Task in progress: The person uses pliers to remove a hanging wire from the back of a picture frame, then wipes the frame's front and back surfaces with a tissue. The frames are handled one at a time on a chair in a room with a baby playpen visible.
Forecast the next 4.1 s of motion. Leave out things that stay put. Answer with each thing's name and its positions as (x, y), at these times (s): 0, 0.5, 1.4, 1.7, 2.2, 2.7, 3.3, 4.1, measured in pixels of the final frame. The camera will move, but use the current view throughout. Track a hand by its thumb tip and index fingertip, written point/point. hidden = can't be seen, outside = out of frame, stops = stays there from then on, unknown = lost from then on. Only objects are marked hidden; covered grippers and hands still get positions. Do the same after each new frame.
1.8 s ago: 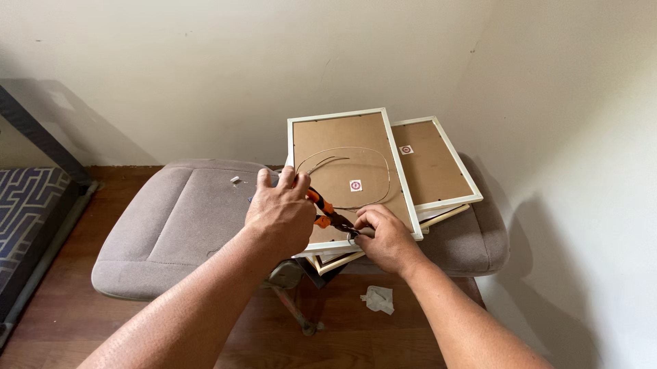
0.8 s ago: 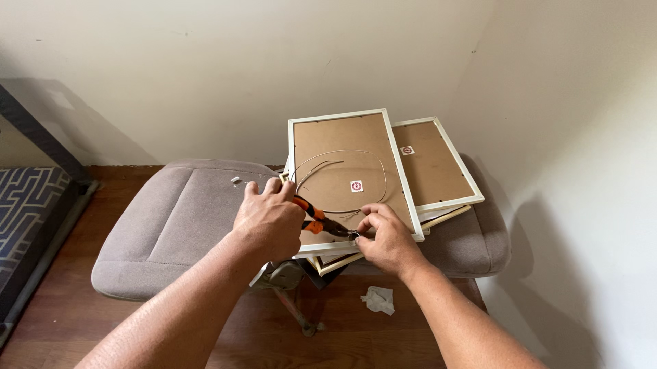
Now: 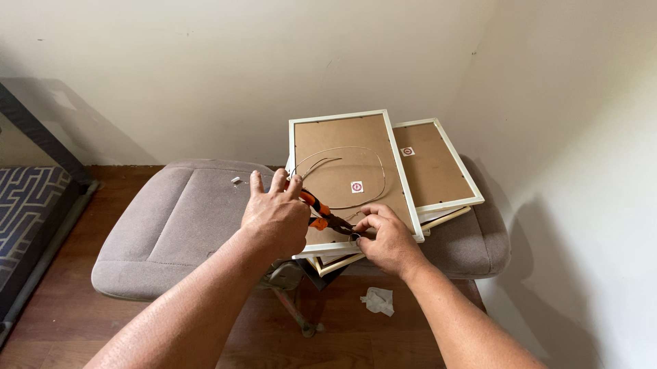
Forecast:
orange-handled pliers: (322, 215) (308, 223) (309, 222) (310, 225) (320, 223) (324, 226) (327, 229) (320, 217)
coil of thin wire: (339, 179) (339, 182) (371, 178) stops
left hand: (287, 235)/(296, 226) (275, 241)/(292, 225) (288, 251)/(288, 234) (282, 248)/(287, 240) (286, 243)/(292, 238) (297, 242)/(298, 229) (300, 241)/(300, 240) (296, 219)/(307, 200)
right hand: (358, 243)/(358, 235) (363, 245)/(352, 228) (367, 247)/(355, 231) (367, 244)/(355, 222) (366, 242)/(358, 230) stops

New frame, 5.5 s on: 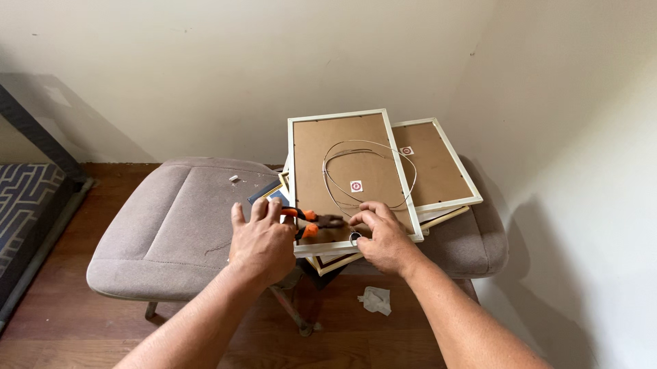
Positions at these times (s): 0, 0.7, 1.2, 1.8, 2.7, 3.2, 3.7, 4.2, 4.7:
orange-handled pliers: (309, 222) (322, 231) (326, 234) (325, 234) (327, 220) (312, 224) stops
left hand: (281, 247)/(289, 233) (291, 255)/(296, 242) (307, 246)/(300, 244) (320, 246)/(305, 247) (302, 228)/(301, 206) (284, 234)/(278, 226) (284, 241)/(278, 229) (286, 240)/(281, 217) (288, 240)/(283, 213)

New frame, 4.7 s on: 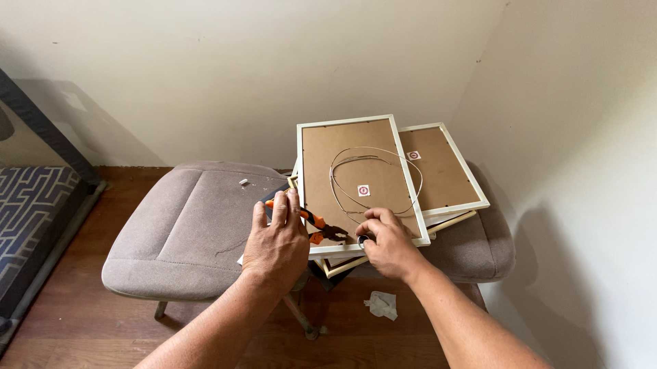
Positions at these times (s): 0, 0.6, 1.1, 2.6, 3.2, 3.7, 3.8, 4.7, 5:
orange-handled pliers: (317, 230) (311, 236) (319, 235) (325, 234) (307, 238) (326, 237) stops
left hand: (296, 242)/(291, 215) (289, 261)/(292, 248) (294, 258)/(296, 247) (304, 242)/(299, 246) (277, 256)/(284, 256) (301, 256)/(304, 240) (302, 257)/(305, 238) (309, 252)/(314, 255) (301, 254)/(304, 254)

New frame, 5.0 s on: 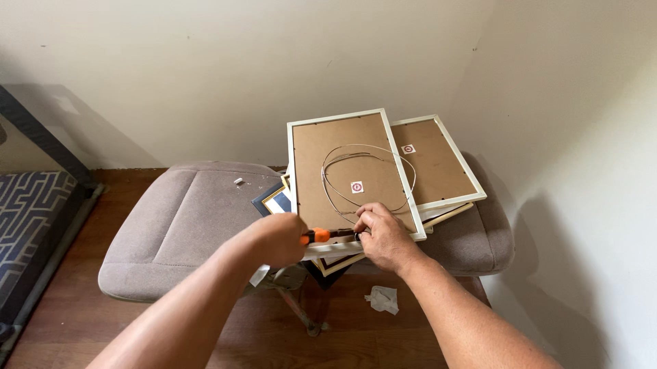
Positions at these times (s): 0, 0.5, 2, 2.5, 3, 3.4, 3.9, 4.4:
orange-handled pliers: (319, 236) (320, 234) (317, 239) (304, 203) (306, 209) (305, 208) (299, 203) (281, 205)
coil of thin wire: (369, 179) (368, 179) (365, 180) (359, 172) (376, 163) (377, 146) (436, 154) (437, 159)
left hand: (294, 252)/(298, 252) (297, 247)/(300, 224) (287, 258)/(301, 259) (301, 234)/(298, 217) (299, 239)/(300, 216) (296, 236)/(298, 214) (302, 224)/(296, 214) (290, 220)/(277, 211)
right hand: (365, 235)/(360, 232) (364, 231)/(359, 232) (363, 233)/(358, 231) (377, 201)/(377, 202) (403, 187)/(403, 186) (399, 169)/(404, 169) (434, 180)/(440, 183) (429, 185)/(437, 182)

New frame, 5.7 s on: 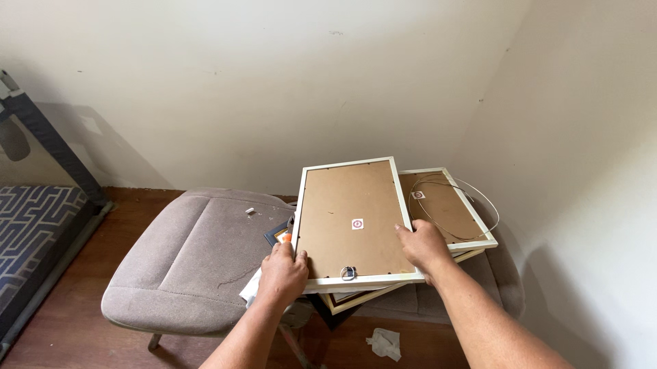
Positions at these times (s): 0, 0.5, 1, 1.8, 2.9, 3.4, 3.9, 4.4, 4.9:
white picture frame with brown backing: (355, 220) (362, 211) (349, 176) (371, 104) (413, 145) (386, 166) (342, 157) (289, 175) (304, 185)
small white sticker with red logo: (357, 223) (357, 223) (357, 223) (379, 158) (403, 178) (394, 194) (385, 205) (398, 205) (407, 204)
left hand: (303, 250)/(288, 241) (312, 244)/(299, 240) (273, 204)/(279, 204) (241, 156)/(246, 152) (277, 158)/(268, 156) (265, 173)/(264, 173) (238, 166)/(234, 179) (223, 199)/(216, 202) (235, 205)/(229, 209)
right hand: (397, 228)/(404, 230) (424, 225)/(417, 228) (394, 202)/(402, 175) (388, 138)/(378, 127) (410, 178)/(419, 168) (410, 197)/(411, 176) (399, 200)/(395, 200) (406, 198)/(398, 195) (419, 199)/(401, 197)

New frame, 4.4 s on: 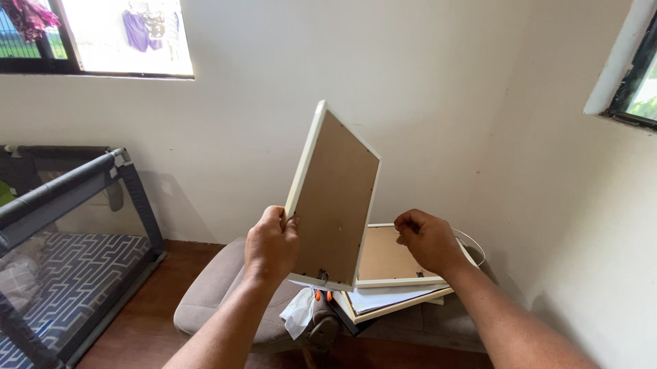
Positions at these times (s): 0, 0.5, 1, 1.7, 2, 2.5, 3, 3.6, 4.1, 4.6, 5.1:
white picture frame with brown backing: (333, 201) (339, 206) (361, 211) (369, 215) (371, 215) (366, 218) (362, 162) (367, 201) (339, 187) (363, 201) (365, 170)
small white sticker with red logo: (391, 224) (398, 227) (406, 219) (417, 210) (418, 209) (418, 205) hidden hidden hidden hidden hidden
left hand: (293, 217)/(287, 220) (299, 220)/(294, 225) (312, 223)/(311, 227) (316, 228)/(315, 232) (316, 228)/(317, 232) (308, 231)/(311, 235) (328, 220)/(321, 214) (316, 222)/(307, 227) (280, 197)/(276, 177) (315, 150)/(310, 133) (307, 186)/(309, 200)
right hand: (399, 225)/(395, 224) (405, 224)/(395, 224) (421, 206)/(419, 208) (419, 209)/(414, 212) (418, 210)/(418, 212) (409, 204)/(431, 197) (367, 181)/(370, 182) (386, 207)/(373, 205) (398, 211)/(451, 192) (403, 167)/(413, 189) (418, 148)/(412, 171)

